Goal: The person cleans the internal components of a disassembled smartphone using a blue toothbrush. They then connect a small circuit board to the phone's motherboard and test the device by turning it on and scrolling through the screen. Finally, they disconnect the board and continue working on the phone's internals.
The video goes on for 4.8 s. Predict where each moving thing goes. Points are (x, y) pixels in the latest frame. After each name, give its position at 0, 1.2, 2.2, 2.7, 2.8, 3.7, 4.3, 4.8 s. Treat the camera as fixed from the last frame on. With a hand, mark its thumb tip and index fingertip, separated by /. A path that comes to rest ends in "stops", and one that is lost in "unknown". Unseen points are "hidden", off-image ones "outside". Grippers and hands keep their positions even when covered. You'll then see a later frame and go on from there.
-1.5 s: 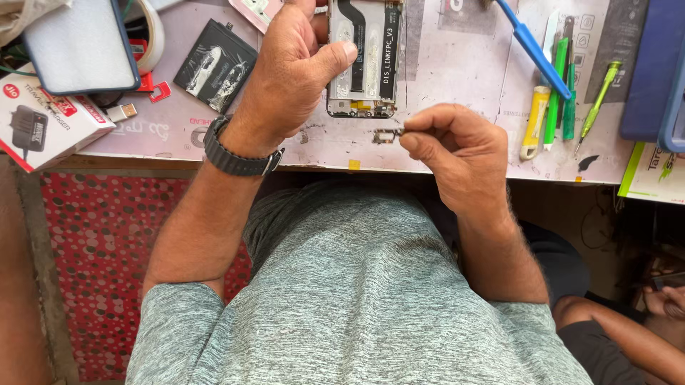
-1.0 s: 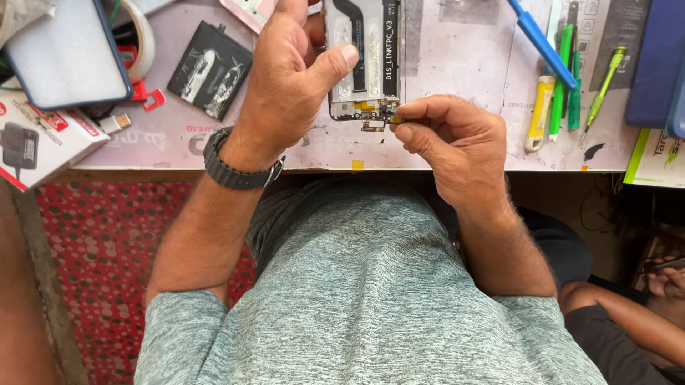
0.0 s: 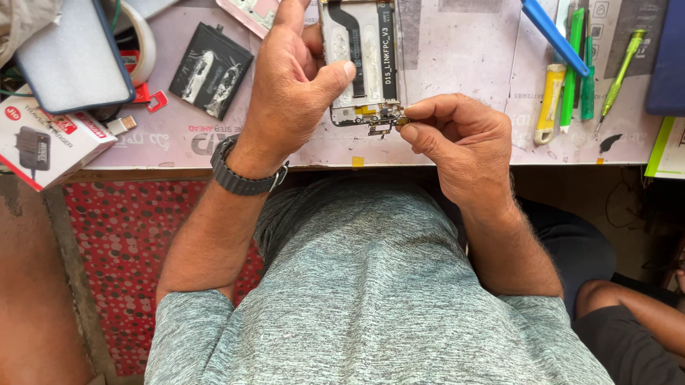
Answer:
disassembled phone chassis: (360, 45) (372, 43) (377, 37) (385, 42) (388, 42) (386, 31) stops
small circuit board: (385, 124) (387, 115) (438, 96) (460, 88) (469, 94) (417, 88) (396, 61) (451, 38)
left hand: (349, 67)/outside (352, 63)/outside (355, 56)/outside (361, 65)/outside (362, 64)/outside (357, 55)/(375, 50) (385, 63)/(383, 57) (389, 73)/(392, 49)
right hand: (408, 130)/(413, 109) (412, 119)/(414, 100) (440, 115)/(440, 100) (455, 106)/(452, 89) (456, 107)/(455, 94) (419, 102)/(420, 91) (417, 84)/(429, 53) (454, 51)/(455, 25)

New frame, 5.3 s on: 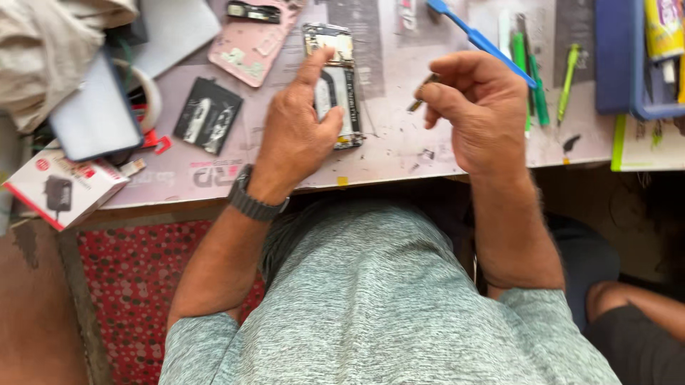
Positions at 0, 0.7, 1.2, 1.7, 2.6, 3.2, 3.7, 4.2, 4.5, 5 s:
small circuit board: (423, 94) (374, 105) (371, 108) (372, 68) (369, 52) (382, 62) (385, 60) (382, 62) (382, 64) (388, 74)
blue toothbrush: (479, 40) (479, 40) (479, 40) (471, 46) (397, 87) (399, 104) (411, 89) (402, 92) (402, 92) (402, 107)
left hand: (332, 107)/(328, 47) (366, 111)/(361, 91) (365, 111)/(367, 97) (365, 73)/(362, 62) (362, 64)/(353, 64) (375, 79)/(363, 77) (368, 74)/(360, 73) (370, 74)/(362, 73) (370, 75)/(360, 74) (375, 82)/(368, 78)
right hand: (430, 86)/(438, 67) (392, 92)/(394, 87) (386, 93)/(387, 91) (445, 39)/(457, 31) (392, 94)/(388, 70) (400, 96)/(399, 74) (401, 98)/(397, 73) (393, 103)/(391, 83) (394, 102)/(394, 84) (394, 108)/(392, 92)

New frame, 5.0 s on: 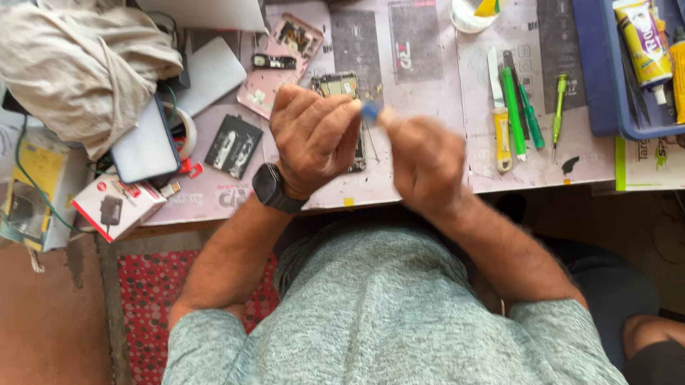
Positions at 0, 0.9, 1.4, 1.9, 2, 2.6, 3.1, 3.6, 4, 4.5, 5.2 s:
small circuit board: (369, 98) (460, 142) stops
blue toothbrush: (390, 126) (501, 65) stops
black smartphone: hidden outside outside (380, 44) (377, 54) (350, 69) (327, 86) (341, 81) (361, 73) (361, 76) (384, 48)
left hand: (367, 106)/(359, 103) (420, 123)/(405, 120) (360, 93)/(356, 79) (335, 37)/(351, 17) (345, 42)/(357, 20) (290, 49)/(362, 22) (229, 51)/(349, 46) (251, 36)/(359, 32) (287, 20)/(380, 30) (295, 36)/(386, 29) outside
right hand: (386, 128)/(380, 114) outside outside (399, 96)/(399, 40) (403, 111)/(407, 54) (358, 140)/(397, 70) (337, 165)/(384, 126) (341, 165)/(401, 108) (345, 154)/(415, 85) (351, 159)/(416, 97) (557, 129)/(492, 73)

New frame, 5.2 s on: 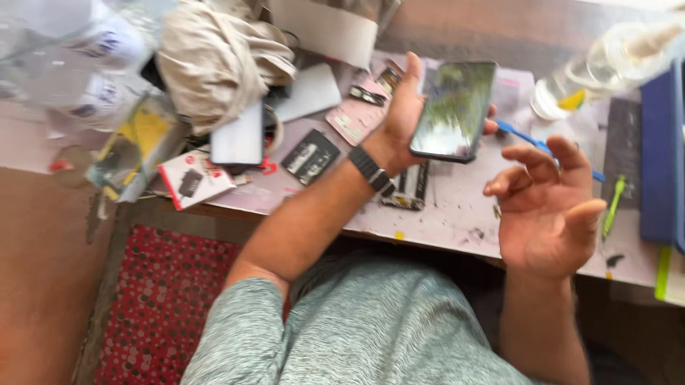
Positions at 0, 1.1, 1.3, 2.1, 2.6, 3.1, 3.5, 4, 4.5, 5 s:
black smartphone: (454, 111) (464, 119) (456, 119) (461, 138) (457, 136) (467, 139) (474, 143) (467, 126) (474, 113) (476, 133)
left hand: (406, 53)/(485, 76) (432, 54)/(500, 89) (438, 64)/(488, 91) (444, 89)/(492, 110) (441, 91)/(491, 114) (448, 92)/(502, 117) (452, 88)/(507, 121) (424, 69)/(497, 116) (426, 69)/(506, 99) (431, 82)/(507, 110)
right hand: (603, 210)/(550, 153) (550, 230)/(564, 163) (501, 215)/(533, 170) (444, 195)/(508, 166) (453, 199)/(513, 167) (453, 204)/(519, 163) (526, 180)/(562, 124) (533, 58)/(486, 51) outside/(479, 4) (468, 192)/(537, 122)

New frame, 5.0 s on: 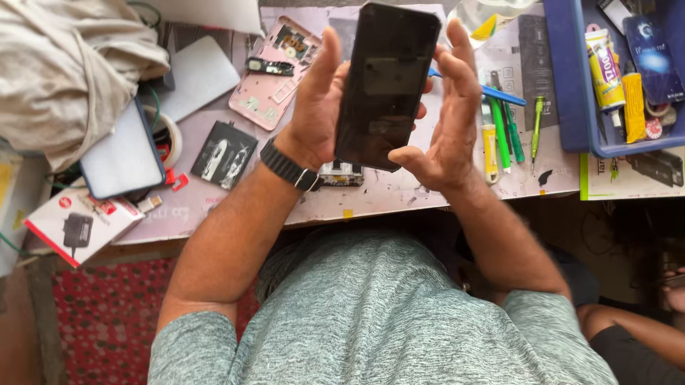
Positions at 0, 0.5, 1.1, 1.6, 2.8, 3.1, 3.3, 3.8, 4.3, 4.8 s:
black smartphone: (385, 86) (363, 82) (371, 82) (423, 63) (421, 48) (421, 53) (417, 56) (430, 49) (427, 48) (419, 44)
left hand: (318, 35)/(412, 51) (302, 33)/(390, 47) (318, 24)/(397, 42) outside/(459, 26) outside/(453, 5) (387, 0)/(450, 21) outside/(447, 31) outside/(457, 18) outside/(459, 23) outside/(448, 17)
right hand: (392, 155)/(444, 60) (360, 178)/(416, 94) (359, 156)/(420, 96) (395, 141)/(484, 79) (399, 128)/(484, 64) (392, 133)/(444, 79) (392, 152)/(416, 101) (392, 148)/(410, 98) (405, 113)/(451, 45) (397, 137)/(433, 88)

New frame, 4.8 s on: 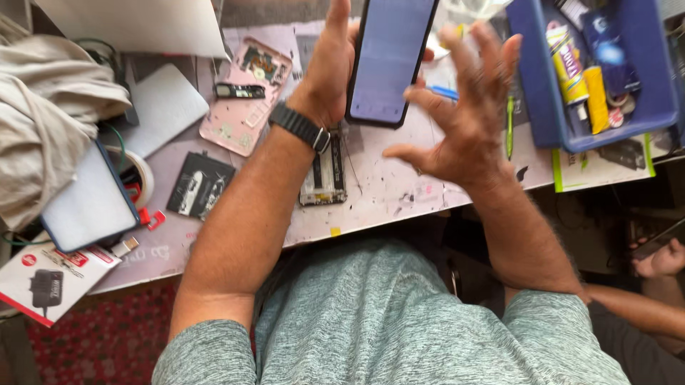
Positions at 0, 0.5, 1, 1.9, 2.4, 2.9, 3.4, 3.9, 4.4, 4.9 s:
black smartphone: (391, 56) (384, 56) (384, 58) (398, 63) (399, 67) (400, 67) (390, 64) (390, 65) (379, 71) (380, 67)
left hand: outside/(417, 24) outside/(410, 22) outside/(408, 26) (347, 2)/(429, 31) (356, 7)/(431, 34) (359, 5)/(434, 32) (343, 8)/(408, 26) (342, 11)/(409, 29) (341, 13)/(410, 33) outside/(409, 24)
right hand: (378, 152)/(408, 98) (369, 165)/(395, 102) (398, 148)/(411, 72) (399, 121)/(447, 32) (394, 114)/(442, 10) (391, 112)/(439, 4) (362, 161)/(377, 96) (373, 139)/(403, 47) (371, 171)/(387, 126) (366, 172)/(381, 117)

